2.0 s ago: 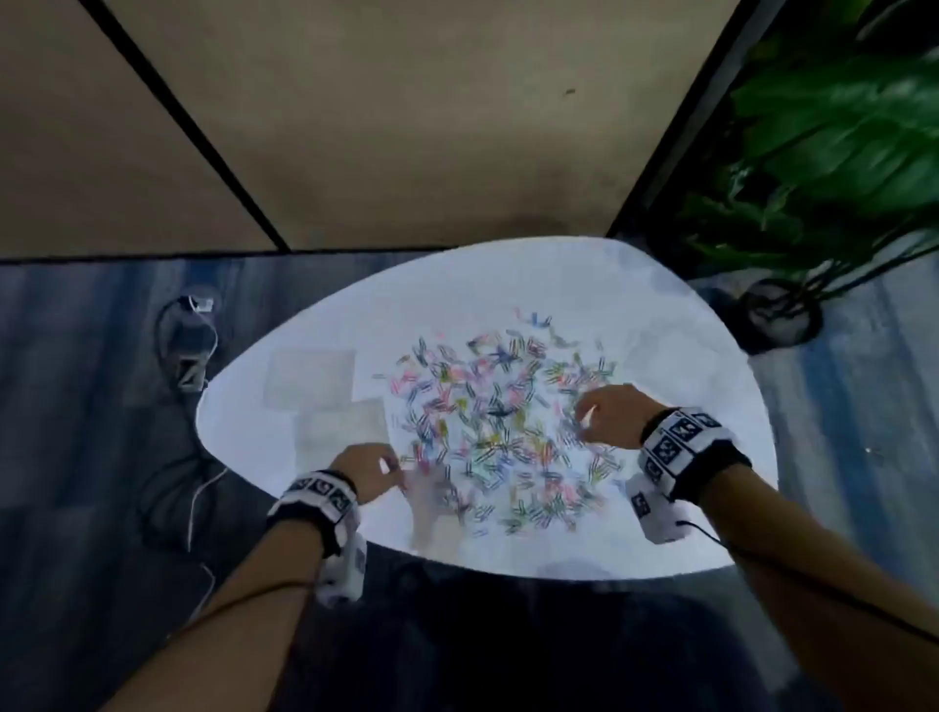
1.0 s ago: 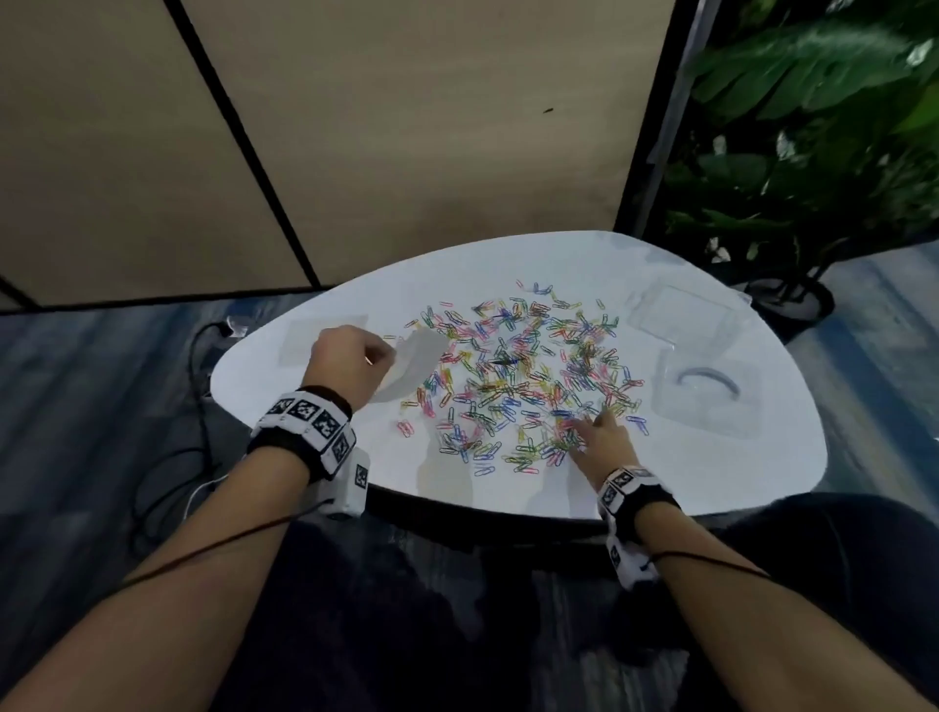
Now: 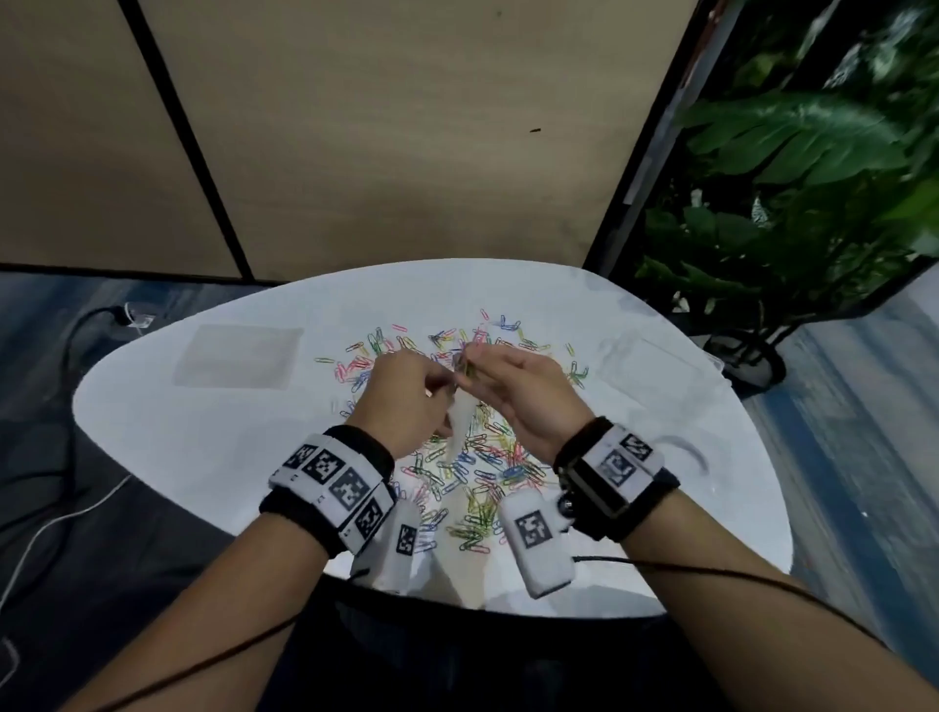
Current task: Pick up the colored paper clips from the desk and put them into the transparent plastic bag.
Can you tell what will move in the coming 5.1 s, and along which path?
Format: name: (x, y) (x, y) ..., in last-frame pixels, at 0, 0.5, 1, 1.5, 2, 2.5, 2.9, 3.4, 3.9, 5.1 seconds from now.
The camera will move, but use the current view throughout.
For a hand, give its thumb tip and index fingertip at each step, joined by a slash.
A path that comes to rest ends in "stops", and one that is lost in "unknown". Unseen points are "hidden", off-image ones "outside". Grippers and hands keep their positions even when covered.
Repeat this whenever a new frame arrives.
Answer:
transparent plastic bag: (461, 415) (440, 439) (441, 416) (419, 427) (426, 449) (456, 470) (461, 471) (456, 440) (411, 426) (426, 451)
small bunch of colored paper clips: hidden hidden hidden hidden (521, 439) (467, 409) (478, 416) hidden hidden hidden
left hand: (443, 382)/(453, 401) (440, 377)/(453, 378) (427, 370)/(434, 373) (407, 383)/(417, 388) (424, 400)/(434, 405) (446, 405)/(461, 430) (459, 400)/(474, 402) (447, 386)/(463, 386) (401, 373)/(416, 374) (425, 388)/(440, 390)
right hand: (474, 355)/(463, 356) (461, 393)/(453, 394) (573, 503)/(576, 442) (511, 492)/(502, 458) (521, 440)/(523, 448) (471, 425)/(466, 427) (473, 426)/(471, 416) (492, 395)/(481, 392) (533, 555)/(540, 493) (460, 394)/(451, 389)

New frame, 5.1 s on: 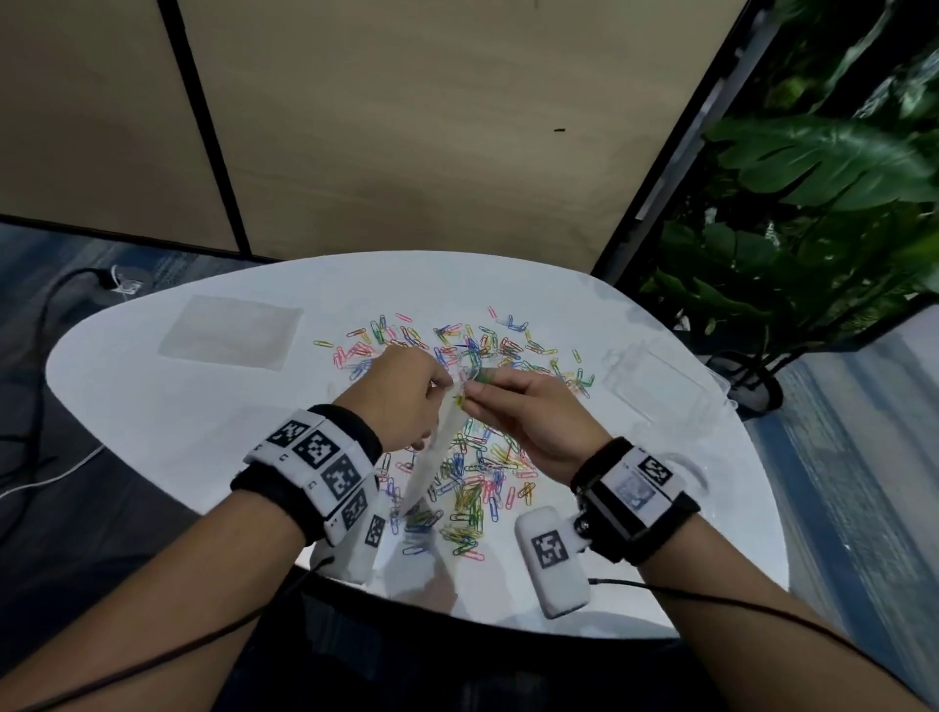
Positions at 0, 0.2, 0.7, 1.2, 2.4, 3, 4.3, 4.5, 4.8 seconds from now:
transparent plastic bag: (434, 449) (435, 462) (440, 469) (431, 440) (400, 446) (416, 460) (387, 429) (382, 433) (387, 437)
small bunch of colored paper clips: (472, 382) (457, 402) hidden hidden hidden hidden hidden hidden hidden
small bunch of colored paper clips: hidden hidden hidden hidden (474, 478) (445, 395) hidden hidden hidden
left hand: (436, 382)/(450, 385) (442, 383)/(454, 395) (445, 386)/(464, 402) (420, 384)/(436, 384) (401, 386)/(415, 382) (427, 383)/(442, 391) (376, 373)/(393, 376) (374, 374)/(390, 373) (382, 381)/(396, 378)
right hand: (473, 392)/(464, 385) (459, 418)/(456, 410) (468, 418)/(450, 421) (560, 474)/(563, 433) (493, 476)/(484, 480) (451, 405)/(445, 396) (495, 484)/(503, 448) (505, 475)/(487, 458) (519, 454)/(515, 469)

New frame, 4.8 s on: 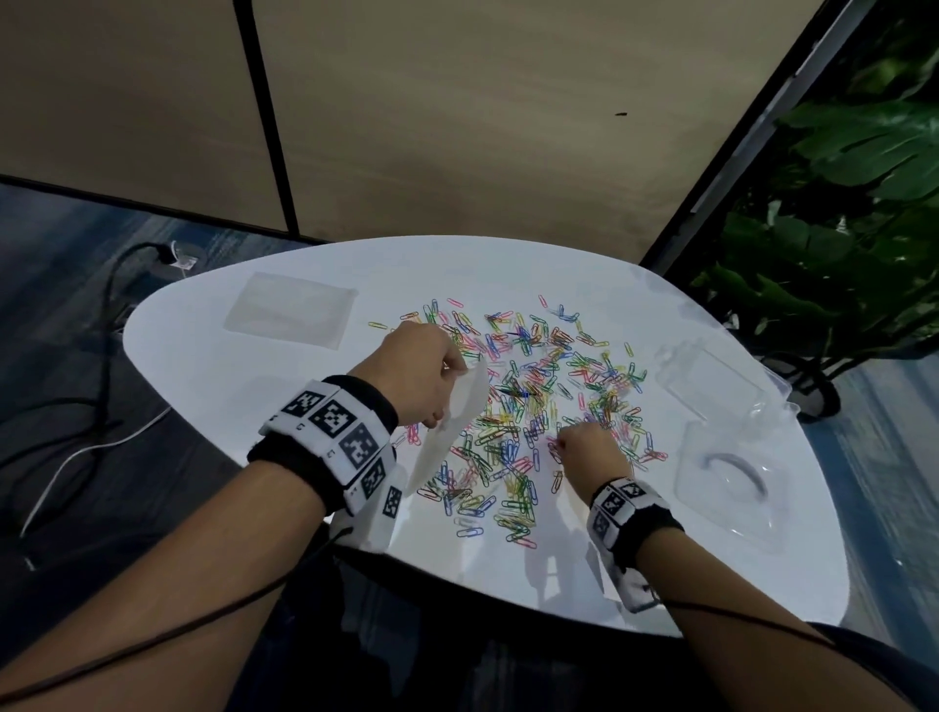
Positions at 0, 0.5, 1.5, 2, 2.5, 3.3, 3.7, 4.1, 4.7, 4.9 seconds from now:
transparent plastic bag: (452, 420) (471, 427) (471, 430) (454, 426) (456, 423) (454, 444) (449, 439) (443, 416) (431, 419) (442, 422)
small bunch of colored paper clips: (556, 446) (521, 376) hidden hidden hidden hidden hidden hidden hidden hidden
small bunch of colored paper clips: hidden hidden hidden hidden hidden hidden hidden hidden (529, 445) (516, 383)
left hand: (450, 363)/(461, 362) (477, 366)/(488, 369) (464, 367)/(475, 367) (453, 366)/(462, 363) (461, 367)/(469, 362) (468, 362)/(481, 369) (457, 361)/(469, 368) (439, 359)/(450, 358) (428, 363)/(441, 361) (438, 362)/(448, 363)
right hand: (572, 445)/(567, 460) (523, 382)/(514, 380) (544, 432)/(531, 420) (514, 491)/(499, 457) (538, 412)/(537, 413) (489, 396)/(476, 393) (505, 404)/(473, 395) (531, 491)/(559, 434) (532, 446)/(532, 444) (530, 385)/(523, 378)

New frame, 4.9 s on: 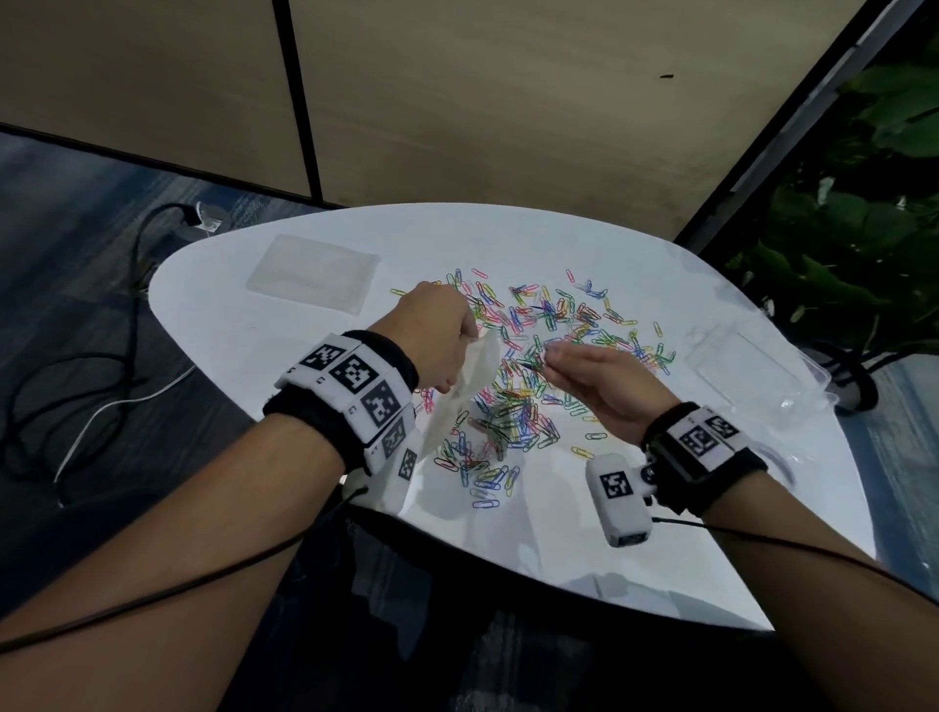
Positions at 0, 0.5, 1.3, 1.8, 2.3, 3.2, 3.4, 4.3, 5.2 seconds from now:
transparent plastic bag: (462, 391) (483, 412) (419, 369) (385, 382) (408, 380) (424, 409) (423, 383) (420, 378) (445, 402)
small bunch of colored paper clips: hidden hidden hidden (528, 421) (494, 323) hidden hidden hidden hidden
left hand: (461, 328)/(471, 330) (501, 335)/(515, 338) (405, 307)/(424, 309) (375, 317)/(391, 319) (408, 318)/(418, 319) (426, 326)/(442, 337) (414, 319)/(433, 324) (414, 323)/(427, 323) (448, 319)/(469, 328)
right hand: (555, 357)/(547, 351) (518, 376)/(510, 366) (510, 468)/(540, 399) (536, 421)/(528, 427) (507, 328)/(497, 322) (443, 369)/(433, 358) (478, 337)/(476, 337) (498, 421)/(497, 429) (478, 356)/(459, 359)

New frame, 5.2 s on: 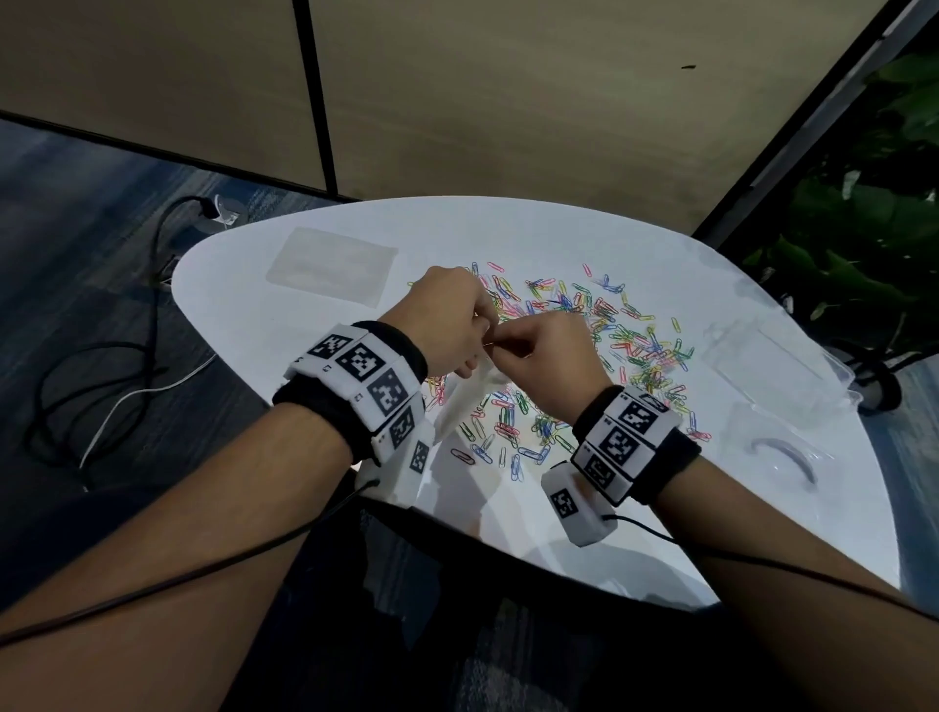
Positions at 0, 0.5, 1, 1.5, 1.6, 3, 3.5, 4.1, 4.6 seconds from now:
transparent plastic bag: (467, 393) (467, 372) (462, 369) (467, 371) (476, 373) (441, 367) (442, 368) (472, 366) (469, 396)
small bunch of colored paper clips: hidden hidden (531, 421) (563, 361) (554, 338) hidden hidden hidden hidden
small bunch of colored paper clips: hidden hidden hidden hidden hidden hidden (510, 402) (531, 311) hidden
left hand: (471, 311)/(491, 320) (460, 309)/(475, 313) (454, 307)/(472, 311) (463, 309)/(476, 315) (470, 313)/(484, 318) (434, 306)/(452, 317) (437, 305)/(455, 316) (464, 307)/(481, 318) (489, 314)/(504, 325)
right hand: (500, 348)/(482, 352) (547, 371)/(538, 353) (542, 426)/(537, 428) (556, 369)/(557, 367) (555, 350)/(555, 346) (554, 443)/(562, 406) (529, 405)/(513, 399) (545, 322)/(538, 307) (501, 354)/(486, 349)

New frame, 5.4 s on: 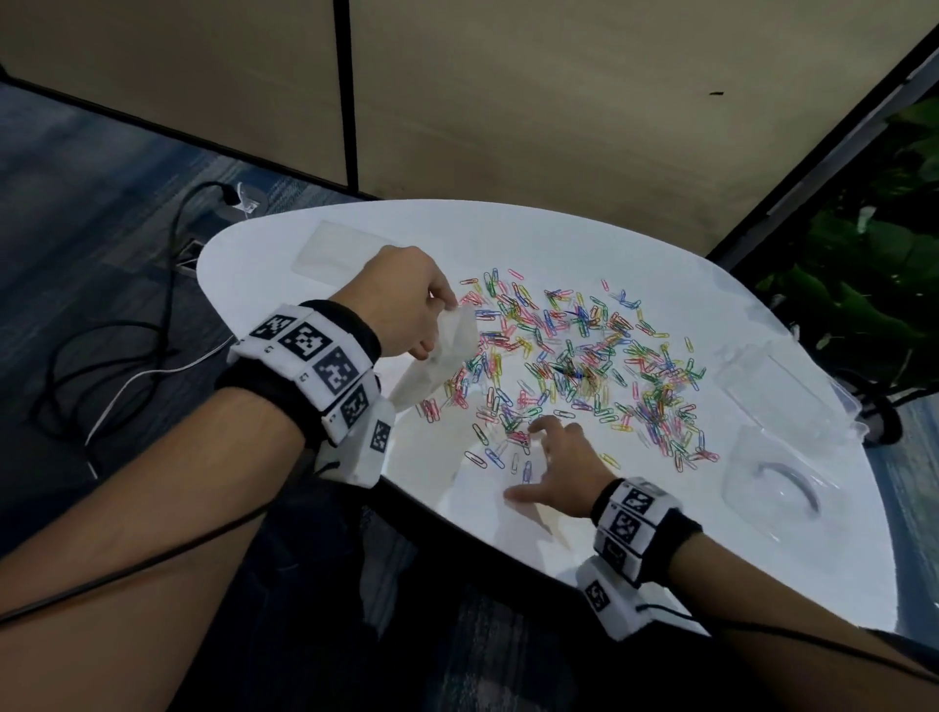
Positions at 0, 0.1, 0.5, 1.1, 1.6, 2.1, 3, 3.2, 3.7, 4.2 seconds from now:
transparent plastic bag: (436, 357) (418, 356) (375, 360) (420, 356) (402, 381) (389, 357) (412, 355) (411, 373) (410, 381) (417, 360)
small bunch of colored paper clips: hidden hidden (499, 420) (497, 333) hidden hidden hidden hidden hidden hidden
small bunch of colored paper clips: hidden hidden hidden hidden hidden hidden (480, 316) (444, 325) hidden hidden
left hand: (432, 294)/(451, 305) (409, 296)/(429, 306) (362, 302)/(381, 310) (412, 304)/(430, 314) (407, 309)/(422, 320) (380, 310)/(394, 309) (406, 317)/(419, 312) (417, 316)/(429, 316) (420, 312)/(435, 324) (406, 307)/(423, 313)
right hand: (508, 497)/(530, 432) (490, 477)/(514, 417) (514, 428)/(503, 427) (512, 332)/(504, 325) (446, 346)/(425, 330) (440, 428)/(423, 391) (489, 315)/(485, 308) (456, 325)/(446, 322) (432, 351)/(430, 336) (471, 320)/(442, 310)

